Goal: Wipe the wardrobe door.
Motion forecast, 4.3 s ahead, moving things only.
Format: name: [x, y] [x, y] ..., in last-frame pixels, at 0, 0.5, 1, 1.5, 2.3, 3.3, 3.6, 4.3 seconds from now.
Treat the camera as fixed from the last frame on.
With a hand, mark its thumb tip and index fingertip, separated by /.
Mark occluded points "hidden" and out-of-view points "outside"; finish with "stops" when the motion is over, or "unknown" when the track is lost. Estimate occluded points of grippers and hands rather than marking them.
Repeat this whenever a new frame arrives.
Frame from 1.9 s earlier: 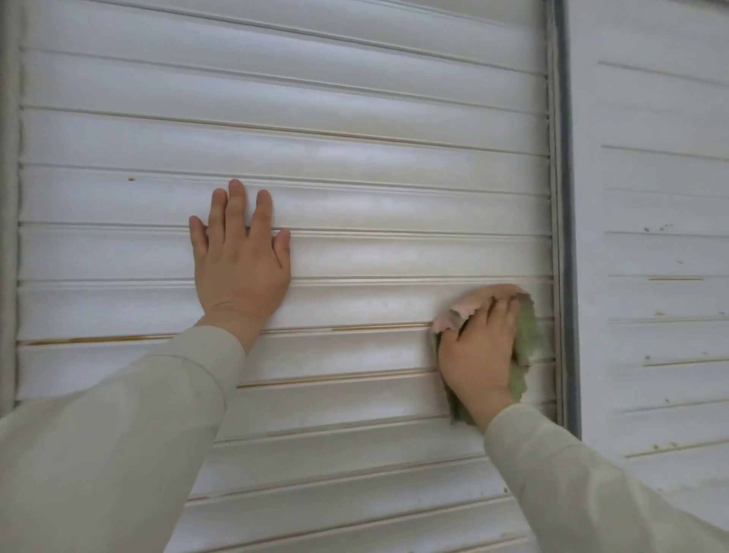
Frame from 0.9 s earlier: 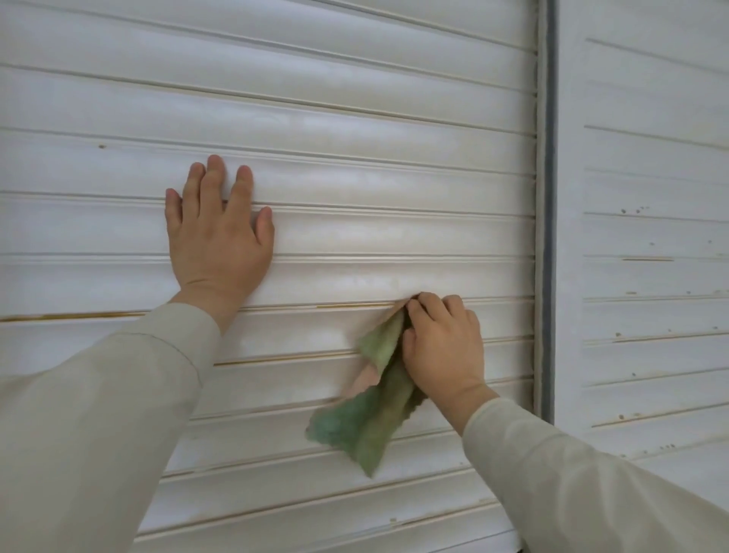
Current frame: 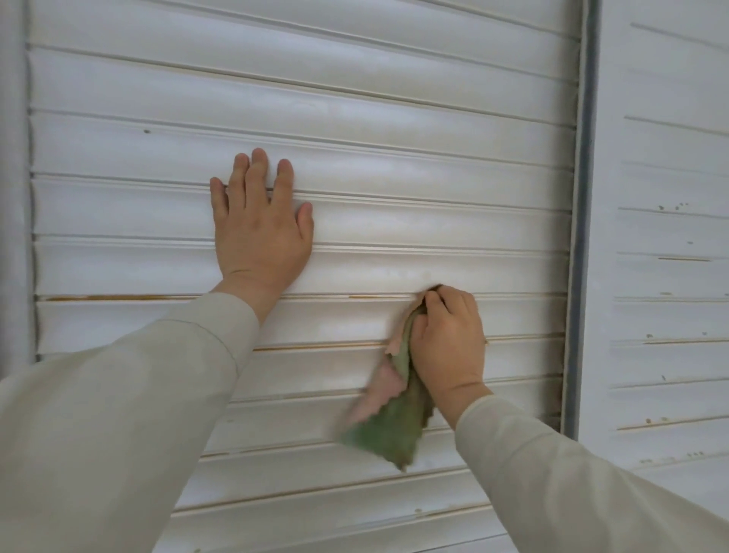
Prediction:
green and pink cleaning cloth: [393, 399] [326, 393] [359, 389] [412, 317] [336, 368] [325, 400] [289, 411] [287, 427]
white slatted sliding wardrobe door: [319, 257] [314, 264] [321, 260] [335, 262] [361, 269] [403, 278] [415, 284] [419, 290]
left hand: [299, 202]/[275, 162] [298, 204]/[276, 163] [306, 205]/[285, 166] [317, 207]/[296, 168] [225, 220]/[207, 182] [211, 215]/[173, 235] [226, 214]/[206, 238] [244, 218]/[229, 244]
right hand: [431, 312]/[428, 302] [374, 315]/[374, 298] [356, 307]/[366, 288] [428, 262]/[474, 264] [343, 313]/[384, 277] [322, 307]/[323, 308] [304, 327]/[310, 316] [271, 320]/[272, 327]

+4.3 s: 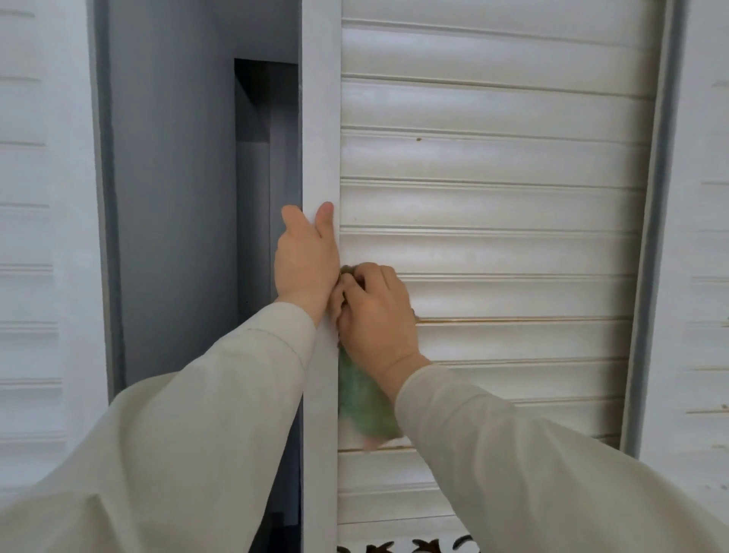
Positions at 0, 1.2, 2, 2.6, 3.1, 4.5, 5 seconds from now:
green and pink cleaning cloth: [362, 388] [406, 282] [402, 267] [485, 299] [440, 315] [315, 338] [365, 329]
white slatted sliding wardrobe door: [484, 268] [489, 257] [480, 255] [465, 254] [462, 265] [442, 278] [438, 277]
left hand: [324, 202]/[308, 226] [318, 203]/[303, 227] [310, 205]/[298, 228] [281, 205]/[275, 227] [280, 204]/[273, 229] [251, 205]/[248, 228] [250, 207]/[247, 229]
right hand: [346, 294]/[346, 301] [385, 236]/[410, 203] [341, 224]/[384, 186] [492, 230]/[543, 214] [442, 257]/[477, 220] [321, 349]/[304, 324] [335, 333]/[329, 313]

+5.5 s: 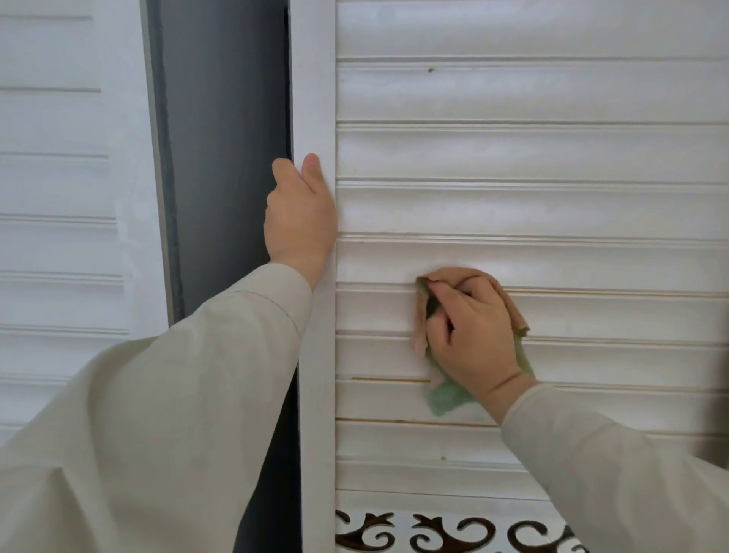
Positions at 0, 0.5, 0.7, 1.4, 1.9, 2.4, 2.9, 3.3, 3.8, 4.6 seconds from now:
green and pink cleaning cloth: [450, 331] [464, 357] [502, 336] [471, 361] [536, 354] [613, 351] [546, 361] [699, 329] [679, 338] [526, 317]
white slatted sliding wardrobe door: [524, 245] [527, 247] [529, 246] [521, 245] [511, 243] [477, 240] [453, 238] [444, 241] [442, 243] [450, 239]
left hand: [306, 156]/[302, 183] [302, 155]/[298, 183] [303, 156]/[297, 184] [417, 203]/[411, 168] [505, 184]/[489, 157] [461, 189]/[452, 149] [533, 210]/[527, 179] [488, 214]/[482, 175] [483, 211]/[476, 173] [480, 212]/[472, 173]
right hand: [443, 301]/[436, 280] [491, 304]/[483, 283] [514, 298]/[504, 282] [487, 309]/[477, 284] [543, 309]/[533, 283] [635, 307]/[620, 287] [553, 310]/[542, 287] [634, 309]/[627, 290] [701, 317]/[699, 296] [519, 306]/[531, 268]

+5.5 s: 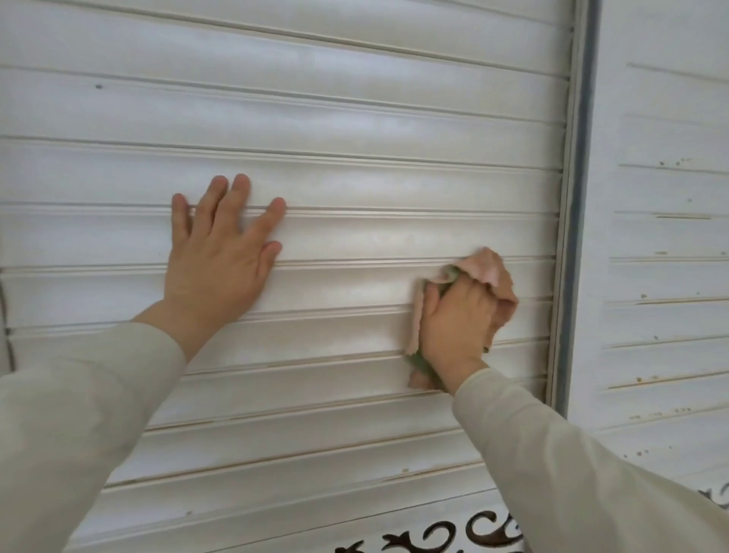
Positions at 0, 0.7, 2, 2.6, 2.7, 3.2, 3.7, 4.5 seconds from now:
green and pink cleaning cloth: [467, 308] [459, 314] [276, 341] [255, 410] [273, 410] [232, 429] [233, 426] [277, 430]
white slatted sliding wardrobe door: [302, 268] [320, 268] [367, 274] [375, 283] [376, 281] [372, 281] [360, 287] [366, 290]
left hand: [271, 239]/[267, 197] [167, 214]/[96, 155] [161, 201]/[158, 236] [155, 203]/[154, 241] [155, 201]/[155, 241] [152, 203]/[153, 237] [136, 205]/[139, 237] [121, 205]/[126, 240]
right hand: [434, 282]/[462, 282] [435, 289]/[464, 285] [209, 361]/[224, 315] [234, 432]/[229, 381] [272, 418]/[274, 371] [207, 380]/[201, 371] [215, 386]/[207, 374] [288, 403]/[286, 377]

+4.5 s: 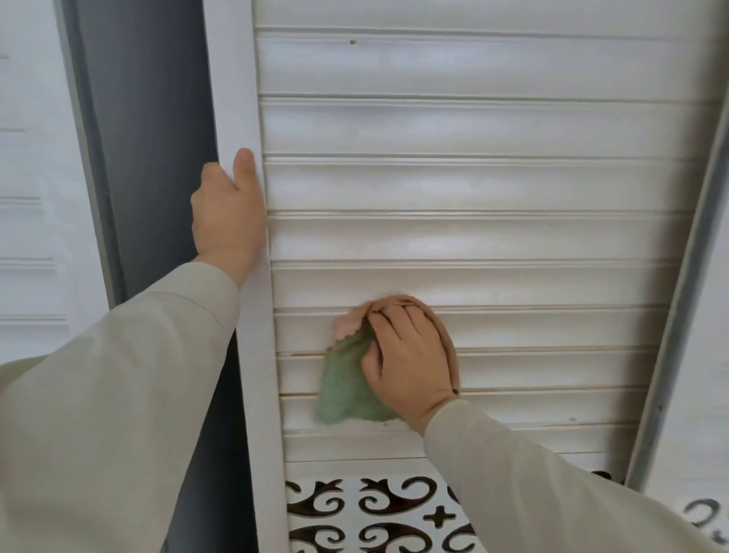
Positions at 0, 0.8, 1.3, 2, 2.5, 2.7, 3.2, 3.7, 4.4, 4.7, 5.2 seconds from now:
green and pink cleaning cloth: [364, 365] [389, 368] [571, 370] [596, 348] [586, 308] [492, 311] [591, 358] [553, 408] [499, 374] [547, 388] [538, 379]
white slatted sliding wardrobe door: [456, 239] [463, 233] [415, 233] [392, 230] [389, 231] [391, 232] [400, 242] [398, 253] [394, 260] [396, 264] [399, 263]
left hand: [239, 149]/[239, 184] [381, 229]/[370, 184] [290, 211]/[249, 187] [381, 227]/[363, 192] [381, 227]/[366, 190] [381, 227]/[366, 190] [387, 228]/[373, 190] stops
right hand: [374, 343]/[372, 319] [409, 353]/[401, 324] [533, 333]/[526, 326] [612, 327]/[606, 321] [572, 276]/[599, 271] [447, 300]/[470, 276] [586, 336]/[586, 352] [576, 370]/[600, 375] [500, 373]/[506, 351] [494, 366]/[493, 348] [541, 355]/[556, 335]

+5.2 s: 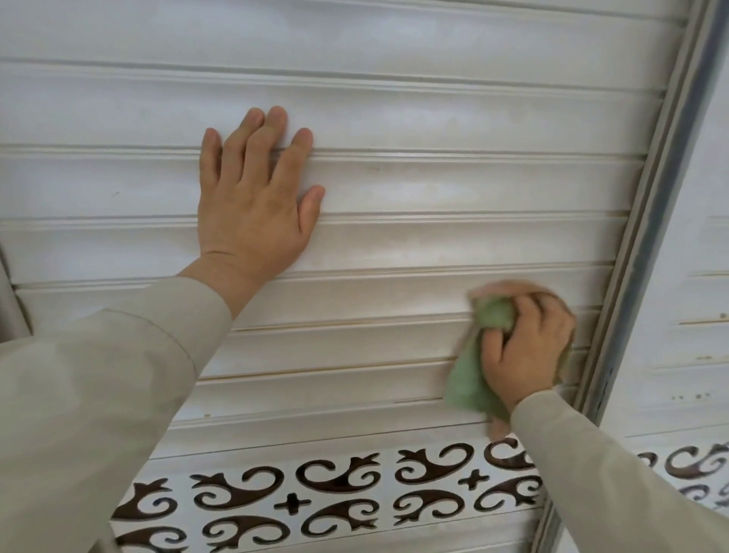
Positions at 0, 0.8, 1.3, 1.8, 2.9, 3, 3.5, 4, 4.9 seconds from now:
green and pink cleaning cloth: [490, 348] [343, 413] [199, 398] [287, 413] [402, 395] [315, 414] [384, 384] [319, 408] [210, 343]
white slatted sliding wardrobe door: [330, 222] [355, 236] [362, 243] [358, 259] [378, 245] [378, 243] [389, 246] [399, 240] [386, 238]
left hand: [312, 182]/[294, 132] [341, 332]/[350, 347] [258, 334]/[260, 323] [261, 349]/[264, 334] [355, 342]/[357, 326] [289, 345]/[290, 327] [322, 337]/[336, 322] [305, 342]/[321, 329] [184, 298]/[187, 286]
right hand: [494, 322]/[510, 300] [350, 307]/[334, 306] [386, 283]/[396, 233] [387, 280]/[397, 234] [470, 253]/[475, 213] [475, 254]/[482, 214] [376, 243]/[383, 191] [297, 250]/[301, 191] [316, 244]/[325, 195]

